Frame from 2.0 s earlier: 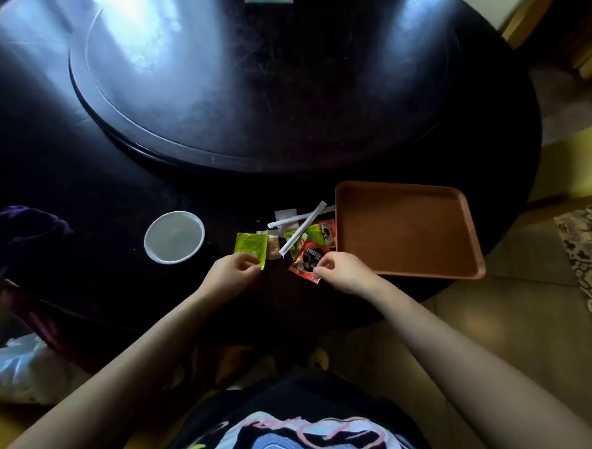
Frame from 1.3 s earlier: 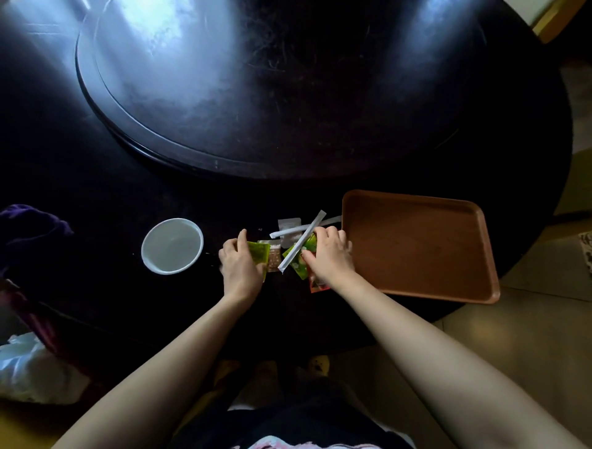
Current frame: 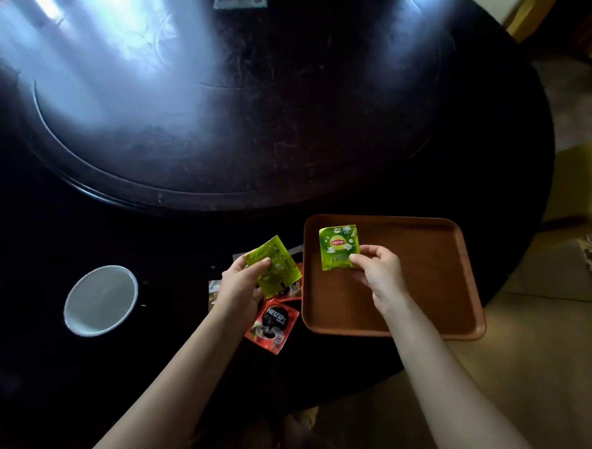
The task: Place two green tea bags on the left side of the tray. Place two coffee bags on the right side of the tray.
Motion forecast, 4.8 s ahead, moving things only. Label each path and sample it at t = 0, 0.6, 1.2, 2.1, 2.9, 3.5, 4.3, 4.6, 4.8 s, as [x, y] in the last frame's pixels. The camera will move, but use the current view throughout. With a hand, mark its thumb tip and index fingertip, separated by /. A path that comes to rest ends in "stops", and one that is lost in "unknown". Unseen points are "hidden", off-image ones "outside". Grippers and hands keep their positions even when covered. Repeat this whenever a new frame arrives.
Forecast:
green Lipton tea bag: [339, 247] [332, 244] [329, 237] stops
green Lipton tea bag: [274, 267] [281, 257] [320, 242] [347, 246] [366, 240] stops
red Nescafe coffee sachet: [291, 288] [291, 288] [291, 288] [291, 288] hidden hidden [273, 283] [275, 280] [282, 257]
red Nescafe coffee sachet: [273, 325] [273, 325] [273, 325] [273, 325] [273, 325] [273, 325] [269, 320] [242, 307] [243, 293]
left hand: [270, 261]/[271, 253] [277, 252]/[280, 244] [319, 242]/[319, 235] [339, 257]/[334, 246] [305, 264]/[306, 242] [299, 262]/[305, 244] [263, 326]/[260, 311] [244, 318]/[245, 300] [245, 301]/[246, 290]
right hand: [351, 257]/[355, 249] [348, 248]/[351, 251] [331, 250]/[328, 244] [362, 243]/[366, 234] [380, 234]/[384, 231] [377, 234]/[384, 228] [278, 282]/[280, 261] [275, 272]/[277, 264] [285, 252]/[288, 245]

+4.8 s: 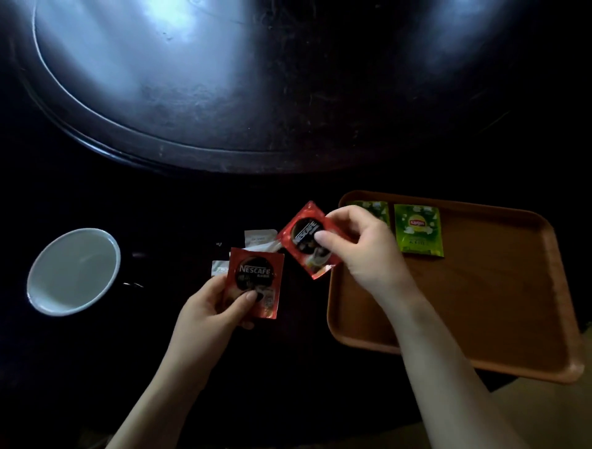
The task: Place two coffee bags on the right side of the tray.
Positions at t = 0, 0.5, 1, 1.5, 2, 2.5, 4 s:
red Nescafe coffee sachet: [313, 240] [493, 246] [485, 239] [500, 235] [555, 230] [555, 230] [486, 232]
red Nescafe coffee sachet: [253, 282] [343, 256] [384, 258] [427, 260] [498, 253] [543, 243] [524, 245]
left hand: [255, 292]/[258, 278] [333, 262]/[340, 253] [373, 265]/[376, 259] [416, 264]/[412, 249] [481, 266]/[476, 265] [435, 256]/[435, 242] [399, 322]/[397, 289]
right hand: [314, 233]/[319, 225] [492, 245]/[499, 246] [489, 238]/[501, 237] [499, 230]/[500, 230] [491, 271]/[495, 269] [563, 253]/[551, 250] [472, 246]/[472, 235]

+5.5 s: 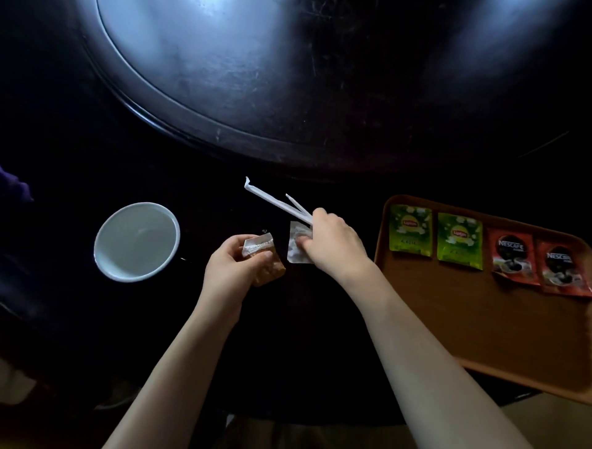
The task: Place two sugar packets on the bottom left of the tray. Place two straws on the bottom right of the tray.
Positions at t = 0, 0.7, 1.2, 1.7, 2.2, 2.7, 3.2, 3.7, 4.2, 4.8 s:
brown and white sugar packet: [301, 243] [343, 254] [416, 299] [424, 287] [414, 282] [407, 303] [403, 296] [411, 296] [421, 296] [421, 296]
brown and white sugar packet: [264, 258] [316, 260] [384, 316] [396, 313] [385, 309] [350, 287] [356, 288] [428, 292] [462, 300] [451, 307]
white paper-wrapped straw: [305, 212] [361, 271] [456, 320] [459, 327] [463, 315] [451, 293] [442, 280] [468, 318] [499, 323] [487, 315]
white paper-wrapped straw: [301, 214] [376, 231] [485, 294] [490, 302] [494, 288] [450, 273] [438, 264] [487, 297] [513, 302] [487, 298]
left hand: [270, 254]/[266, 237] [337, 244]/[335, 234] [416, 288]/[415, 293] [424, 290]/[418, 293] [415, 285]/[405, 285] [354, 272]/[364, 257] [364, 274]/[368, 258] [429, 273]/[439, 266] [398, 264]/[403, 249] [380, 271]/[387, 248]
right hand: [301, 232]/[313, 225] [361, 237]/[331, 265] [426, 287]/[433, 295] [429, 302]/[434, 306] [443, 286]/[441, 293] [419, 282]/[420, 287] [417, 272]/[425, 279] [438, 294]/[445, 303] [468, 296]/[470, 302] [457, 303]/[468, 316]

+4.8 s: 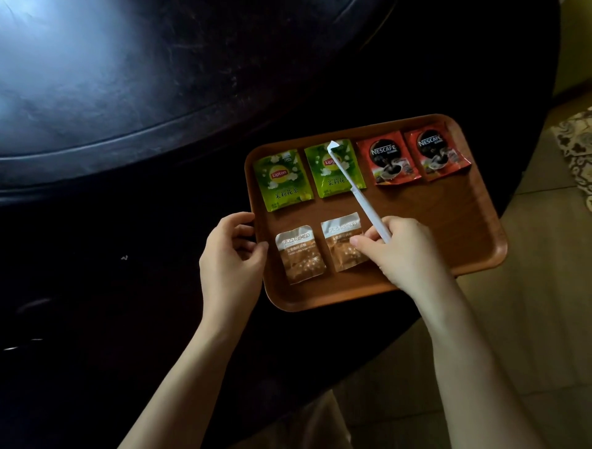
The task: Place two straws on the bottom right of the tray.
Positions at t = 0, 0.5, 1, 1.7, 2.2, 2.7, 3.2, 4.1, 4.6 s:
white paper-wrapped straw: [382, 231] [366, 224] [373, 219] [407, 207] [405, 213] [410, 211] [428, 212] stops
white paper-wrapped straw: [374, 216] [354, 211] [373, 216] [414, 217] [385, 229] [406, 236] [446, 228] [425, 245] [424, 246]
left hand: [264, 239]/[258, 213] [316, 203]/[315, 185] [376, 200]/[387, 200] [384, 196]/[387, 196] [352, 212]/[362, 215] [377, 223]/[383, 225] [403, 225]/[406, 222] [272, 221]/[252, 198] [266, 229]/[253, 205]
right hand: [352, 233]/[366, 240] [365, 227]/[359, 232] [394, 215]/[376, 197] [481, 205]/[476, 198] [468, 194]/[464, 192] [470, 190]/[471, 181] [483, 227]/[481, 222] [470, 217]/[476, 204] [433, 240]/[429, 225]

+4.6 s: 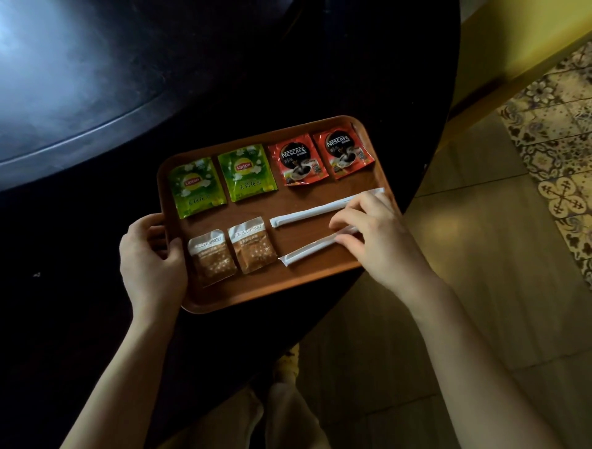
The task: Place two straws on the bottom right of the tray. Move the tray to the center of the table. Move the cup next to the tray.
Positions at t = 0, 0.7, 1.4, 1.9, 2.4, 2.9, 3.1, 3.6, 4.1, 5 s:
white paper-wrapped straw: [330, 241] [56, 101] stops
brown rectangular tray: [278, 213] [278, 213] [285, 222] [281, 217] [128, 169] outside outside outside outside outside
left hand: [177, 235]/[164, 213] [171, 234]/[157, 216] [172, 237]/[175, 234] [140, 235]/[144, 230] outside outside outside outside outside outside
right hand: [339, 234]/[335, 220] [395, 195]/[397, 182] [402, 210]/[401, 210] [420, 197]/[422, 196] [286, 129]/[289, 128] [119, 75]/[126, 76] [93, 65]/[101, 66] [111, 57]/[117, 60] [110, 56]/[120, 60] outside

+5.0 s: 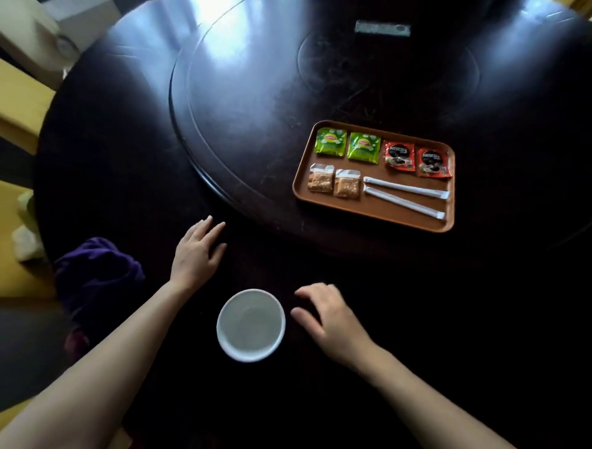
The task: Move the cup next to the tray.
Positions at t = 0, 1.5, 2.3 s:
dark cup with white interior: [251, 325] [274, 150] [264, 140]
left hand: [222, 246]/[219, 224] [233, 240]/[222, 215] [231, 237]/[219, 218]
right hand: [287, 312]/[294, 297] [300, 165]/[302, 168] [289, 144]/[290, 147]

